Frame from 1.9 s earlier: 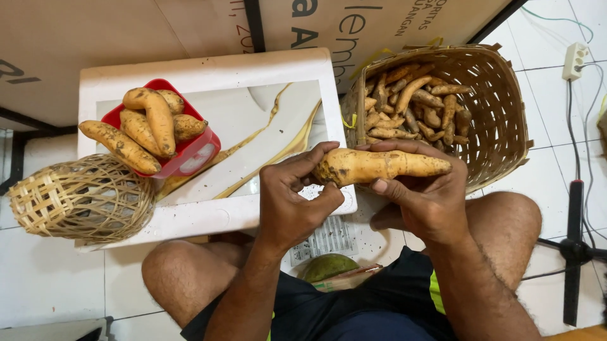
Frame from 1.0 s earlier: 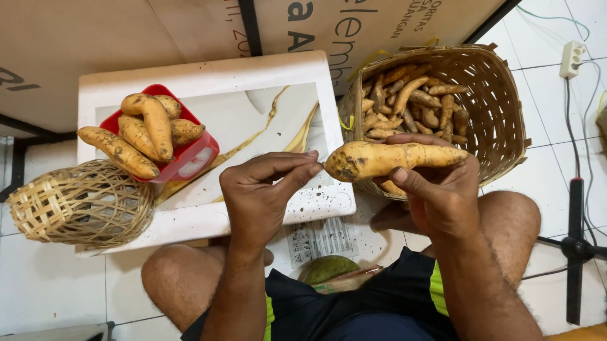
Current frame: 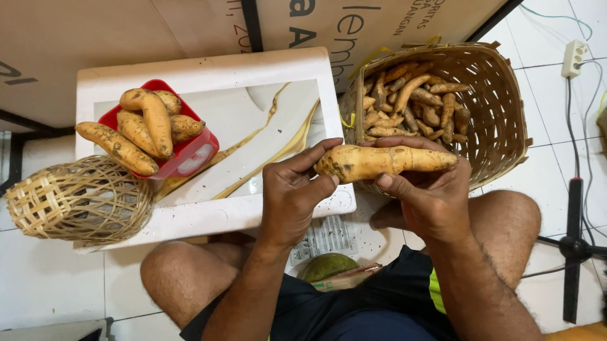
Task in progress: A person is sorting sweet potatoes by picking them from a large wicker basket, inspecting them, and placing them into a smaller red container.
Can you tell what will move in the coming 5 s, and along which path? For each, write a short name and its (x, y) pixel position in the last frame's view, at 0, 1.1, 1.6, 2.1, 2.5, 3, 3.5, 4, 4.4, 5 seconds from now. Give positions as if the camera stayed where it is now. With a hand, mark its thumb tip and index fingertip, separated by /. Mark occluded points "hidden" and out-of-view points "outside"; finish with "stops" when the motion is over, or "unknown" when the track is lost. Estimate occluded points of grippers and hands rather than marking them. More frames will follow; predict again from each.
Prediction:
long tapered orange sweet potato: (382, 161) (382, 163) (381, 163) (380, 164) (380, 164) (384, 164) (389, 168) (397, 171) (388, 164) (381, 166)
left hand: (331, 184)/(337, 141) (325, 185)/(336, 143) (326, 185)/(335, 142) (328, 186)/(335, 142) (329, 186)/(337, 141) (332, 190)/(340, 141) (330, 194)/(341, 149) (330, 174)/(334, 161) (325, 185)/(339, 179) (326, 190)/(325, 181)
right hand: (385, 182)/(388, 143) (379, 184)/(384, 146) (379, 184)/(384, 144) (376, 185)/(383, 145) (375, 187)/(381, 145) (383, 188)/(387, 147) (378, 183)/(386, 156) (388, 186)/(399, 153) (391, 184)/(394, 147) (382, 185)/(386, 148)

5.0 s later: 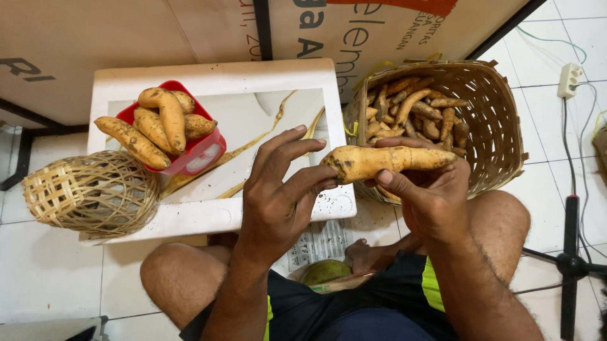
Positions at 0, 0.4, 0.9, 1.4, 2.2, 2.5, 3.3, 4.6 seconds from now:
long tapered orange sweet potato: (385, 161) (376, 162) (377, 163) (385, 160) (375, 168) (373, 168) (373, 168) (387, 161)
left hand: (333, 182)/(333, 172) (319, 181)/(325, 176) (316, 179)/(318, 181) (317, 194)/(320, 179) (325, 192)/(330, 153) (322, 192)/(329, 152) (320, 193)/(330, 152) (333, 199)/(339, 203)
right hand: (386, 179)/(391, 145) (375, 182)/(378, 145) (378, 178)/(378, 146) (391, 175)/(389, 141) (381, 186)/(381, 151) (378, 187)/(379, 150) (376, 187)/(378, 150) (391, 180)/(394, 145)

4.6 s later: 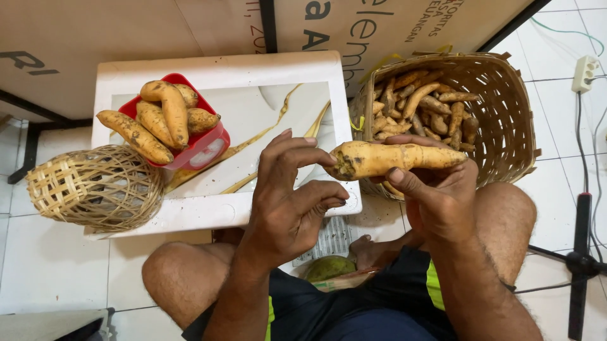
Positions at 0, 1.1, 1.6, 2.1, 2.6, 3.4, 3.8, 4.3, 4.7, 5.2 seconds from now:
left hand: (336, 196)/(342, 201) (328, 178)/(337, 175) (331, 173)/(336, 172) (330, 172)/(334, 171) (326, 174)/(335, 177) (315, 173)/(316, 177) (346, 215)/(331, 204) (332, 180)/(335, 174) (323, 178)/(335, 167) (324, 174)/(329, 171)
right hand: (396, 177)/(400, 141) (380, 187)/(402, 149) (381, 188)/(400, 147) (380, 188)/(399, 148) (381, 188)/(400, 148) (389, 181)/(401, 142) (405, 172)/(404, 138) (399, 176)/(395, 141) (398, 184)/(405, 146) (394, 183)/(400, 146)

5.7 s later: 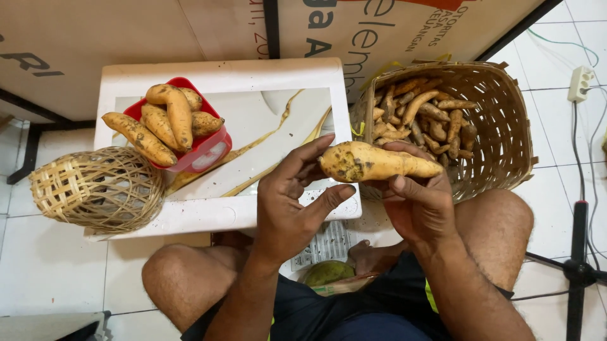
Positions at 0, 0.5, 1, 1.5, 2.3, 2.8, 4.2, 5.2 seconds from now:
long tapered orange sweet potato: (377, 163) (334, 173) (329, 169) (335, 171) (332, 164) (336, 168) (304, 154) (324, 162)
left hand: (353, 195)/(333, 138) (322, 173)/(307, 125) (332, 178)/(324, 135) (342, 185)/(334, 141) (337, 178)/(328, 133) (337, 176)/(338, 141) (301, 164)/(291, 131) (335, 187)/(313, 133)
right hand: (395, 183)/(391, 145) (352, 208)/(353, 171) (338, 205)/(351, 181) (361, 185)/(357, 182) (354, 179)/(352, 174) (354, 174)/(357, 177) (327, 217)/(336, 183) (342, 179)/(350, 175)

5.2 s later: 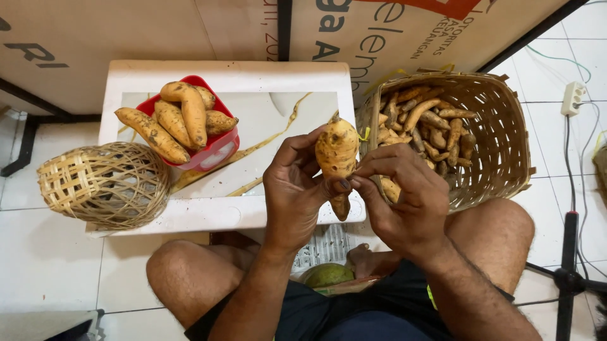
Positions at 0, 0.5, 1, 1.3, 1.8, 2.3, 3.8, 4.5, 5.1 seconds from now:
long tapered orange sweet potato: (338, 163) (340, 164) (348, 166) (349, 165) (350, 164) (348, 167) (351, 163) (350, 163) (357, 168)
left hand: (348, 188)/(327, 134) (355, 187)/(332, 134) (367, 198)/(348, 141) (365, 198)/(348, 139) (360, 195)/(347, 138) (369, 200)/(348, 134) (368, 183)/(346, 141) (368, 184)/(344, 140) (375, 191)/(352, 141)
right hand: (353, 181)/(362, 177) (372, 161)/(375, 150) (379, 155)/(385, 141) (392, 150)/(390, 141) (383, 165)/(392, 154) (364, 185)/(377, 151) (355, 192)/(362, 180) (357, 189)/(360, 182) (363, 191)/(380, 191)

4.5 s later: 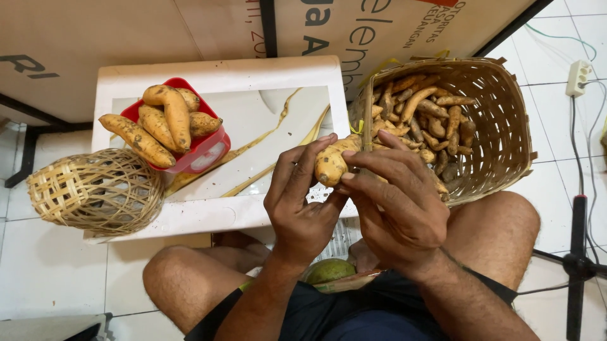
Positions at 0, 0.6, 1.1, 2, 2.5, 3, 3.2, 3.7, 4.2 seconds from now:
long tapered orange sweet potato: (335, 160) (342, 165) (346, 165) (340, 153) (343, 148) (336, 155) (336, 162) (360, 172) (357, 151)
left hand: (356, 180)/(326, 137) (363, 187)/(335, 138) (362, 186)/(332, 134) (296, 160)/(305, 121) (318, 164)/(313, 127) (330, 179)/(319, 134) (331, 183)/(318, 137) (343, 195)/(357, 165) (353, 194)/(358, 146)
right hand: (344, 186)/(346, 179) (350, 188)/(366, 187) (357, 193)/(366, 187) (354, 188)/(362, 160) (362, 184)/(367, 157) (354, 193)/(369, 173) (360, 192)/(373, 182) (375, 175)/(383, 177) (364, 184)/(372, 172)

